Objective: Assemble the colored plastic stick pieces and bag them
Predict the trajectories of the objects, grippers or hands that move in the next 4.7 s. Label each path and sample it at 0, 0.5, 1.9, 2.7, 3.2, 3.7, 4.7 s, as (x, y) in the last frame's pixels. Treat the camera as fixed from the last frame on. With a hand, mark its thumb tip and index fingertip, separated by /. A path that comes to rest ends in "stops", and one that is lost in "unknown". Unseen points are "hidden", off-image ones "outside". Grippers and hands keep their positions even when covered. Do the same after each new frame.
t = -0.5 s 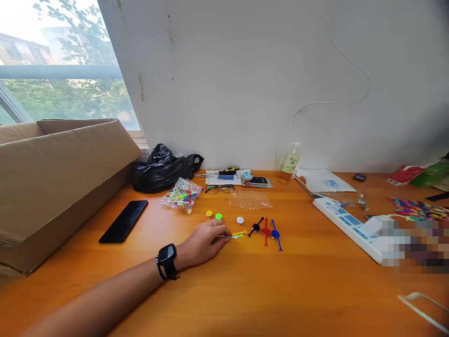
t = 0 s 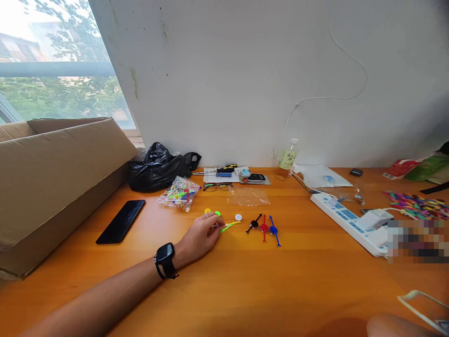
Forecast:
white plastic arrow stick: (228, 210) (220, 180) (230, 169) (250, 170) hidden hidden (243, 164)
white round plastic base: (239, 217) (239, 217) (239, 217) (240, 220) (259, 211) (266, 215) hidden
left hand: (220, 227)/(223, 231) (225, 179)/(220, 174) (232, 176)/(218, 192) (239, 222)/(241, 220) (235, 201)/(233, 201) (260, 217)/(264, 219) (225, 153)/(222, 144)

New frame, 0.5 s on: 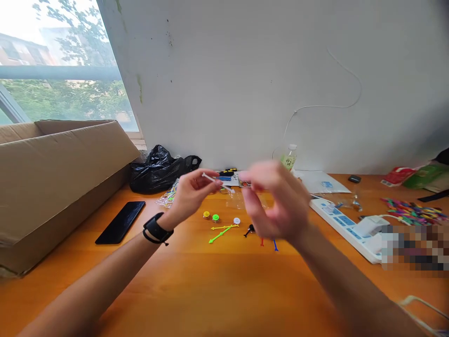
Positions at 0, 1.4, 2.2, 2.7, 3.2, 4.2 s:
white plastic arrow stick: (219, 183) (228, 173) (247, 174) hidden hidden (239, 168)
white round plastic base: (236, 221) (236, 221) (238, 222) (255, 213) (262, 217) hidden
left hand: (223, 182)/(219, 177) (230, 179)/(217, 194) (237, 225)/(239, 224) (234, 204)/(232, 205) (258, 220)/(262, 222) (224, 158)/(221, 150)
right hand: (247, 194)/(240, 190) (230, 170)/(237, 181) (245, 176)/(255, 178) (243, 187)/(252, 195) (248, 181)/(247, 186) (251, 174)/(242, 174)

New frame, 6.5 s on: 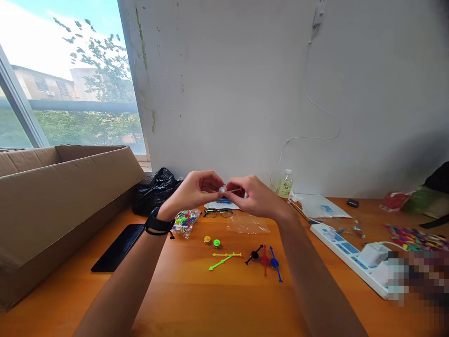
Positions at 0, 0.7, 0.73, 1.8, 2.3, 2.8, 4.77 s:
white plastic arrow stick: (227, 192) (227, 190) (227, 190) (226, 189) (225, 186) (220, 174) (244, 233)
white round plastic base: (222, 190) (223, 189) (223, 189) (224, 189) (225, 186) (220, 175) (244, 233)
left hand: (228, 195)/(225, 189) (230, 195)/(233, 190) (230, 195)/(233, 191) (230, 194)/(231, 191) (232, 191)/(228, 180) (226, 182)/(223, 171) (243, 239)/(244, 231)
right hand: (225, 194)/(230, 200) (231, 194)/(230, 201) (231, 195)/(230, 201) (225, 197)/(223, 196) (230, 186)/(228, 185) (233, 177)/(231, 170) (289, 245)/(250, 228)

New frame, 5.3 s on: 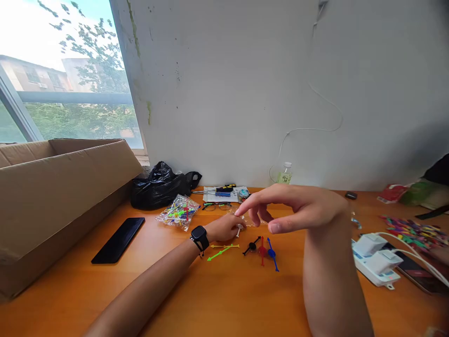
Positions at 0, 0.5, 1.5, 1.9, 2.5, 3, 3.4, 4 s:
white plastic arrow stick: (240, 227) (246, 235) stops
white round plastic base: (241, 226) (246, 235) stops
yellow plastic arrow stick: (225, 246) (225, 246) (222, 247) (223, 216) (218, 194) (221, 192) (220, 194) (221, 197)
left hand: (241, 230)/(249, 229) (244, 236)/(251, 230) (227, 257)/(220, 244) (217, 222)/(218, 222) (215, 196)/(208, 202) (219, 193)/(208, 199) (220, 196)/(203, 201) (216, 199)/(203, 203)
right hand: (270, 232)/(238, 217) (270, 233)/(237, 217) (265, 232)/(235, 215) (246, 208)/(235, 203) (227, 199)/(236, 203) (228, 194)/(239, 199) (228, 197)/(241, 202) (231, 201)/(246, 202)

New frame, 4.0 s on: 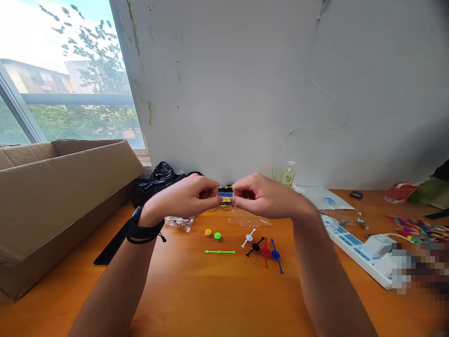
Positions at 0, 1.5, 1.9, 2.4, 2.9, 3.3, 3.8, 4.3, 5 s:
yellow plastic arrow stick: (226, 199) (222, 198) (229, 192) (215, 303) (230, 329) (228, 293) (223, 282) (221, 264) (222, 262)
yellow round plastic base: (208, 232) (208, 232) (208, 232) (218, 257) (230, 286) (224, 269) (222, 263) stops
left hand: (219, 200)/(205, 205) (222, 199)/(203, 204) (213, 188)/(216, 204) (209, 239)/(210, 246) (230, 291)/(236, 285) (224, 274)/(224, 275) (220, 261)/(222, 260) (219, 257)/(211, 268) (213, 255)/(216, 258)
right hand: (235, 202)/(250, 203) (225, 197)/(243, 201) (235, 190)/(239, 198) (224, 294)/(227, 296) (239, 315)/(249, 322) (236, 287)/(237, 296) (236, 277)/(235, 284) (237, 269)/(225, 268) (240, 264)/(228, 264)

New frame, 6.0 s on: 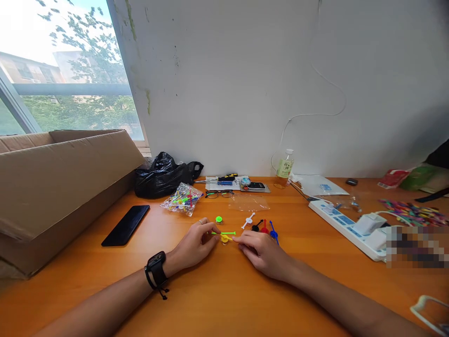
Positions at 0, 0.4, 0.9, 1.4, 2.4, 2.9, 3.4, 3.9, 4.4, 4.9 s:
green plastic arrow stick: (223, 233) (223, 233) (223, 233) (223, 233) (223, 233) (223, 233) (222, 234) (221, 231) (215, 215) (231, 248)
left hand: (217, 236)/(219, 240) (217, 237)/(223, 232) (222, 251)/(230, 250) (221, 252)/(226, 252) (220, 252)/(229, 241) (207, 224)/(209, 218) (206, 233)/(210, 234) (209, 235)/(208, 238) (204, 217)/(200, 227) (223, 246)/(220, 252)
right hand: (241, 245)/(228, 241) (241, 246)/(228, 241) (241, 242)/(235, 240) (240, 245)/(236, 247) (239, 251)/(229, 243) (237, 246)/(232, 236) (237, 242)/(235, 243) (236, 244)/(235, 247) (237, 244)/(234, 240) (239, 250)/(241, 259)

